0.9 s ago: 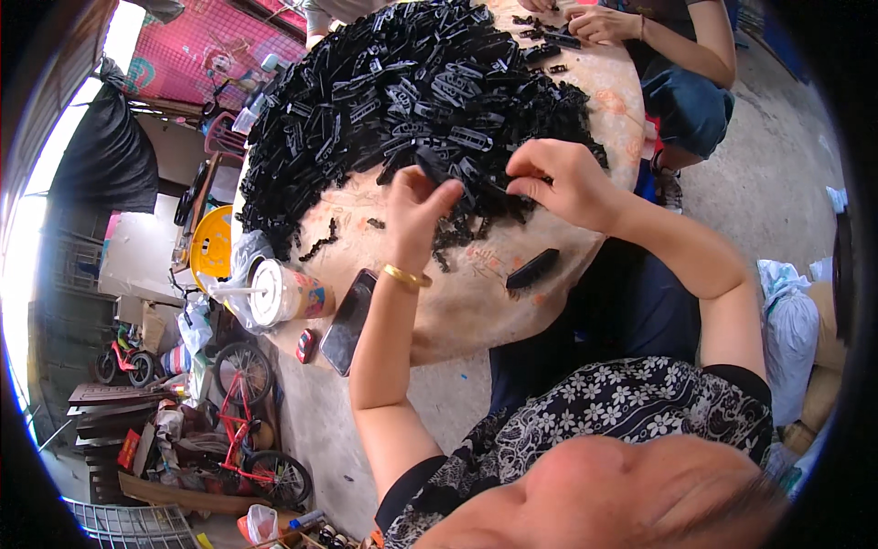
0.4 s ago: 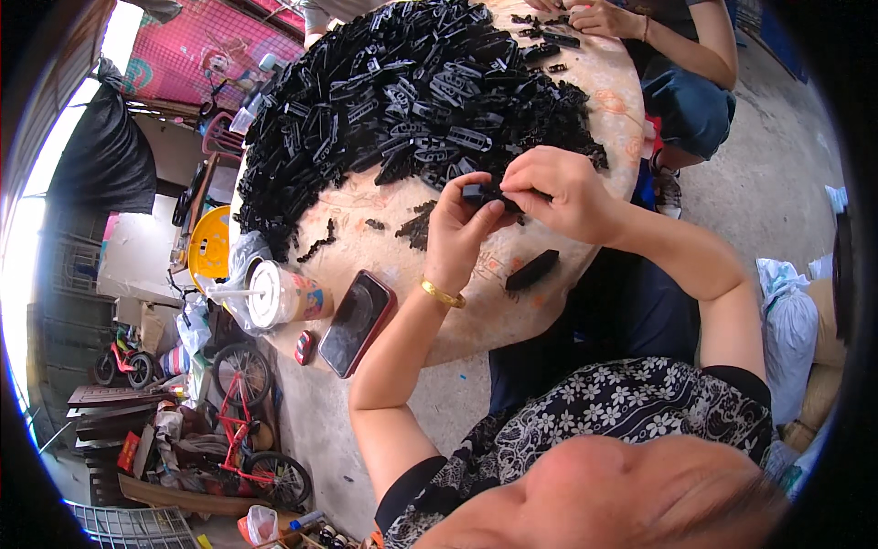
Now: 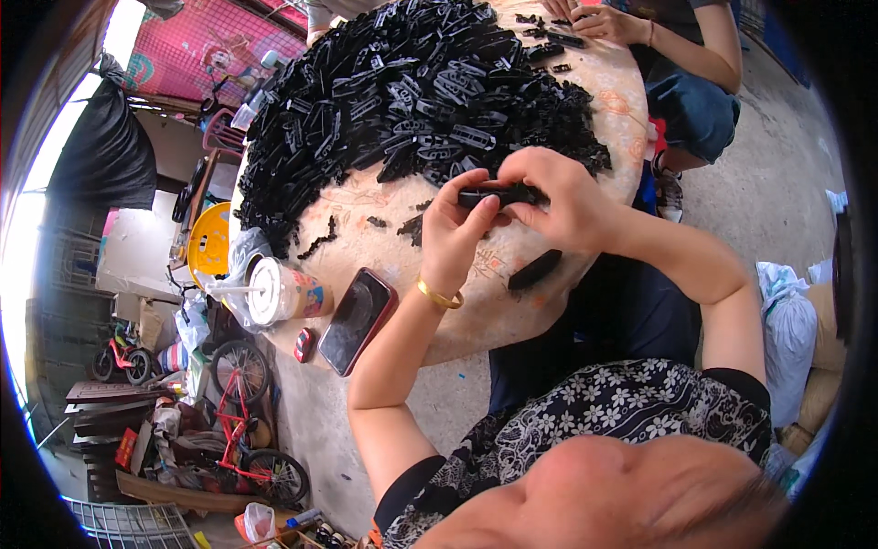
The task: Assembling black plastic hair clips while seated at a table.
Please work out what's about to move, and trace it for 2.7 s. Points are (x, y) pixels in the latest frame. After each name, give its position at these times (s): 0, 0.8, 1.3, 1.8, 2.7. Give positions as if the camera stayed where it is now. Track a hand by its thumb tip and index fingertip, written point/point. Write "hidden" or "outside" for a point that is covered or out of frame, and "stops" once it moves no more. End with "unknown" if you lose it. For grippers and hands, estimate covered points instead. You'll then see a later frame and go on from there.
black plastic hair clip: (497, 196) (525, 254) stops
black plastic hair clip: hidden (404, 154) (460, 171) (490, 187) (507, 215)
left hand: (492, 198)/(486, 173) (404, 165)/(393, 153) (454, 180)/(445, 156) (484, 195)/(477, 170) (507, 230)/(503, 198)
right hand: (518, 204)/(511, 186) (520, 224)/(525, 211) (522, 187)/(517, 169) (520, 191)/(516, 183) (532, 220)/(520, 195)

